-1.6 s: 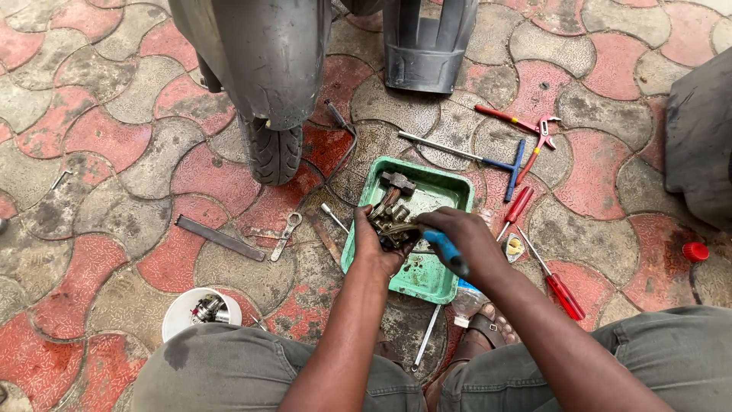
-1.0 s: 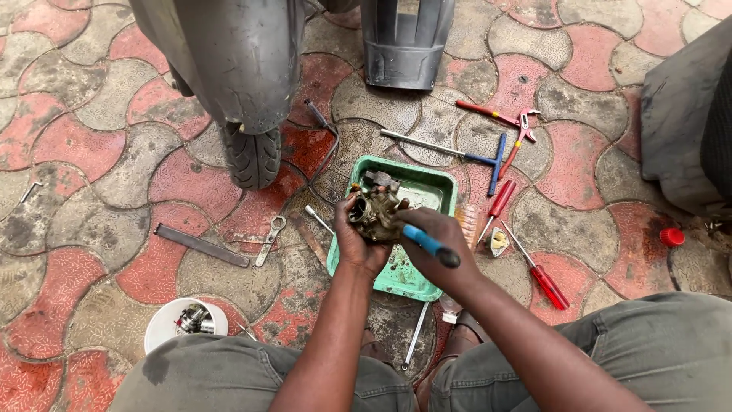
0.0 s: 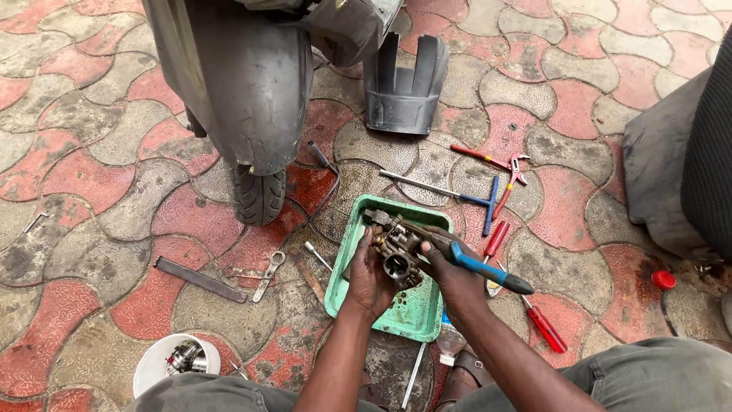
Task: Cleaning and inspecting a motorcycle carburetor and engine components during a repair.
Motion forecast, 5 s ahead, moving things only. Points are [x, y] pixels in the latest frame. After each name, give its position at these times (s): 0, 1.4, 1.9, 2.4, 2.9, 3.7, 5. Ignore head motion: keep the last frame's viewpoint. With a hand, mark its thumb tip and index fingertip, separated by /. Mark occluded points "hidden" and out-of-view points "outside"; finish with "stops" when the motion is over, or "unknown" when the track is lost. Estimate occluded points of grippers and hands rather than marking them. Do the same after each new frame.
metal carburetor: [399, 253] [378, 262] [371, 266] [384, 257] [374, 263] [382, 258] [396, 272]
blue-handled paintbrush: [467, 261] [418, 292] [413, 282] [406, 299] [419, 271] [465, 249] [471, 246]
left hand: [368, 229]/[397, 227] [358, 231]/[373, 241] [353, 229]/[372, 235] [366, 230]/[375, 241] [354, 229]/[372, 232] [368, 235]/[383, 232] [384, 245]/[363, 251]
right hand: [425, 245]/[426, 229] [398, 279]/[385, 261] [419, 283]/[398, 263] [403, 281]/[380, 263] [411, 266]/[402, 255] [421, 247]/[417, 235] [427, 240]/[427, 229]

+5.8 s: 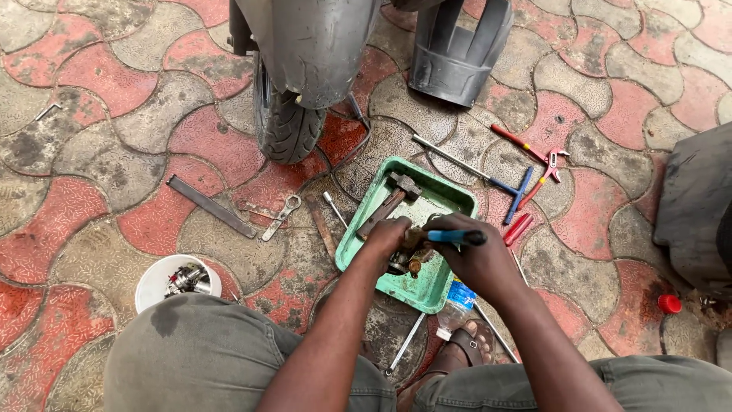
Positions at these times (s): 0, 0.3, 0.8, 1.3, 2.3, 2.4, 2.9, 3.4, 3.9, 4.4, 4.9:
metal carburetor: [411, 252] [407, 255] [415, 262] [405, 256] [408, 258] [412, 256] [406, 266] [401, 275] [414, 256] [418, 250] [420, 255]
blue-handled paintbrush: [444, 237] [430, 254] [441, 251] [420, 265] [465, 245] [480, 234] [466, 249] [427, 287] [482, 233] [437, 251] [417, 276]
clear plastic bottle with blue label: [462, 292] [462, 292] [462, 292] [462, 292] [462, 292] [462, 292] [462, 292] [462, 292] [462, 292] [462, 292] [479, 284]
left hand: [412, 222]/[407, 230] [410, 232]/[410, 237] [415, 235]/[409, 247] [407, 220]/[404, 236] [426, 225]/[417, 230] [419, 228]/[415, 235] [426, 217]/[416, 238] [437, 225]/[433, 253] [408, 219]/[392, 228] [413, 214]/[403, 222] [423, 227]/[414, 230]
right hand: [433, 247]/[430, 231] [423, 264]/[410, 252] [440, 252]/[431, 244] [428, 268]/[409, 251] [445, 258]/[432, 238] [460, 244]/[456, 233] [442, 264]/[429, 248] [428, 290]/[412, 270] [466, 237]/[468, 223] [467, 252]/[458, 230] [482, 270]/[503, 274]

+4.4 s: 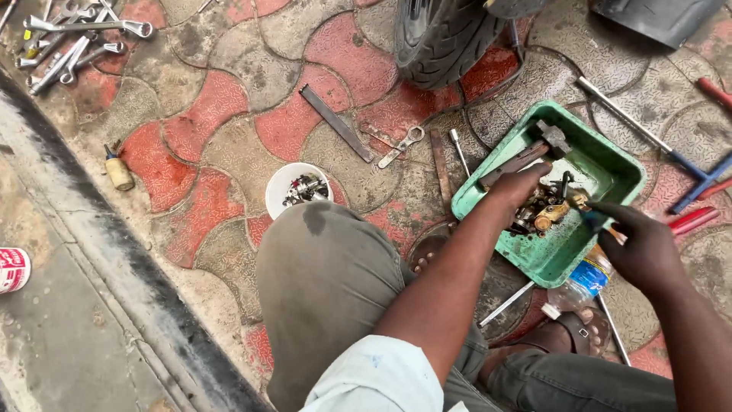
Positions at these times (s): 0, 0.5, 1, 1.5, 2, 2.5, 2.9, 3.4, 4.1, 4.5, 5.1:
metal carburetor: [540, 209] [542, 215] [530, 214] [528, 207] [525, 211] [522, 213] [525, 209] [528, 195] [533, 183] [527, 183] [533, 169]
blue-handled paintbrush: [591, 215] [539, 229] stops
clear plastic bottle with blue label: [592, 270] [603, 267] [646, 247] outside outside outside outside outside outside outside outside
left hand: [551, 167]/[530, 174] [560, 185]/[542, 187] [549, 190]/[515, 179] [544, 182]/[510, 172] [546, 183]/[534, 189] [548, 184]/[536, 184] [542, 182]/[539, 180] [543, 160]/[534, 172] [534, 146]/[546, 180] [533, 146]/[543, 179] [519, 139]/[539, 160]
right hand: [606, 228]/[603, 200] [609, 253]/[633, 265] [658, 227]/[635, 234] [670, 237]/outside [670, 218]/outside [658, 221]/[721, 198] [683, 217]/outside [672, 221]/outside outside [716, 205]/outside [686, 217]/outside

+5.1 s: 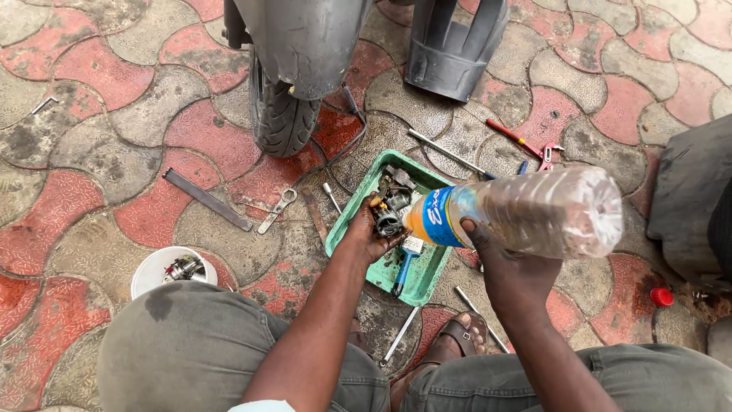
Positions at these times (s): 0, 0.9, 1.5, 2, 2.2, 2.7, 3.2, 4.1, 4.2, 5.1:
clear plastic bottle with blue label: [516, 215] [563, 202] [551, 199] [567, 192] [556, 194] [570, 192] [567, 187] [552, 194] [565, 190] [502, 302]
left hand: [372, 190]/[394, 203] [369, 186]/[395, 201] [376, 185]/[396, 197] [370, 190]/[397, 194] [367, 189]/[400, 194] [379, 192]/[396, 196] [371, 190]/[411, 185] [369, 196]/[395, 200] [371, 195]/[393, 198] [375, 189]/[397, 188]
right hand: [469, 227]/[504, 203] [511, 207]/[547, 187] [501, 210]/[537, 189] [506, 201]/[529, 188] [509, 203]/[541, 182] [512, 205]/[541, 188] [529, 192]/[555, 173] [501, 202]/[535, 187] [515, 195]/[546, 181] [510, 282]/[533, 323]

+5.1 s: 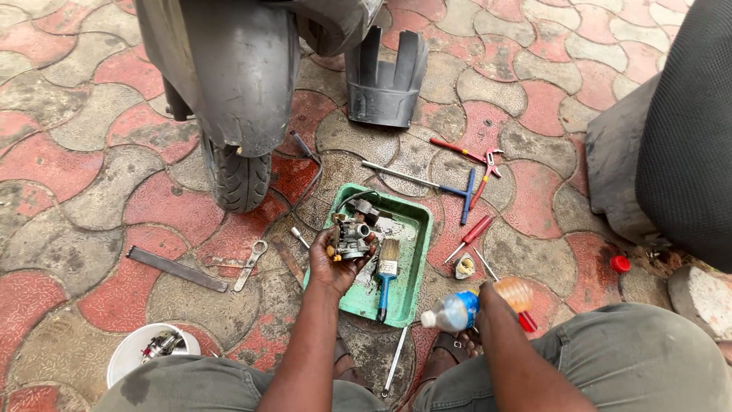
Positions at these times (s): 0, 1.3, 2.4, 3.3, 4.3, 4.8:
metal carburetor: [352, 238] [343, 237] [342, 236] [351, 238] [337, 236] [341, 241]
blue-handled paintbrush: [387, 278] [387, 278] [387, 278] [393, 237] [411, 234] [396, 250]
clear plastic bottle with blue label: [480, 306] [460, 289] stops
left hand: [332, 228]/[354, 222] [305, 222]/[350, 222] [310, 230]/[338, 223] [327, 227]/[346, 219] [312, 235]/[338, 221] [313, 235]/[333, 219]
right hand: [483, 285]/[515, 319] [353, 309]/[351, 254] [385, 288]/[362, 247] [393, 240]/[384, 227] [380, 241]/[384, 225] [382, 244]/[381, 230]

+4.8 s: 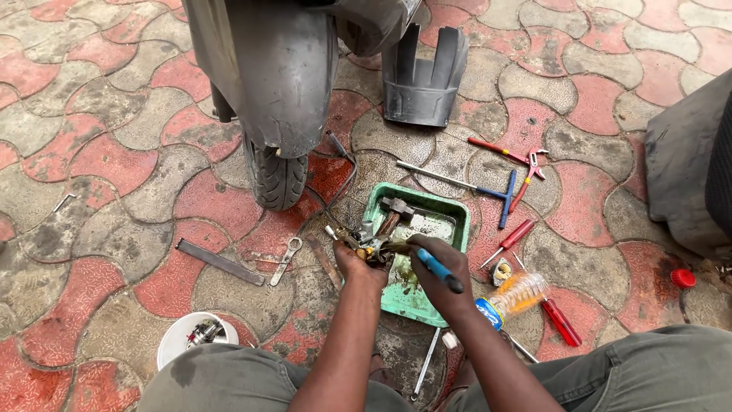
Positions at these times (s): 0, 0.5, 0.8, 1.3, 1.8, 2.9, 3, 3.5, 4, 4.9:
metal carburetor: [368, 246] [374, 247] [372, 248] [371, 242] [369, 241] [390, 248] [386, 248] [388, 253] [380, 255] [388, 256]
blue-handled paintbrush: [426, 260] [411, 262] [413, 255] [402, 259] [409, 271] [444, 253] [409, 271] [399, 299] [401, 289] [404, 300]
left hand: [340, 238]/[361, 223] [344, 241]/[365, 233] [342, 241]/[364, 233] [340, 236]/[367, 234] [344, 244]/[373, 232] [371, 218]/[380, 235] [370, 222]/[372, 242] [367, 223]/[375, 246] [355, 223]/[367, 243] [364, 229]/[377, 248]
right hand: [411, 252]/[411, 237] [405, 258]/[400, 245] [410, 257]/[407, 241] [403, 259]/[391, 243] [403, 260]/[389, 241] [417, 249]/[422, 233] [403, 268]/[396, 253] [404, 268]/[396, 250] [402, 279]/[395, 264] [404, 278]/[391, 266]

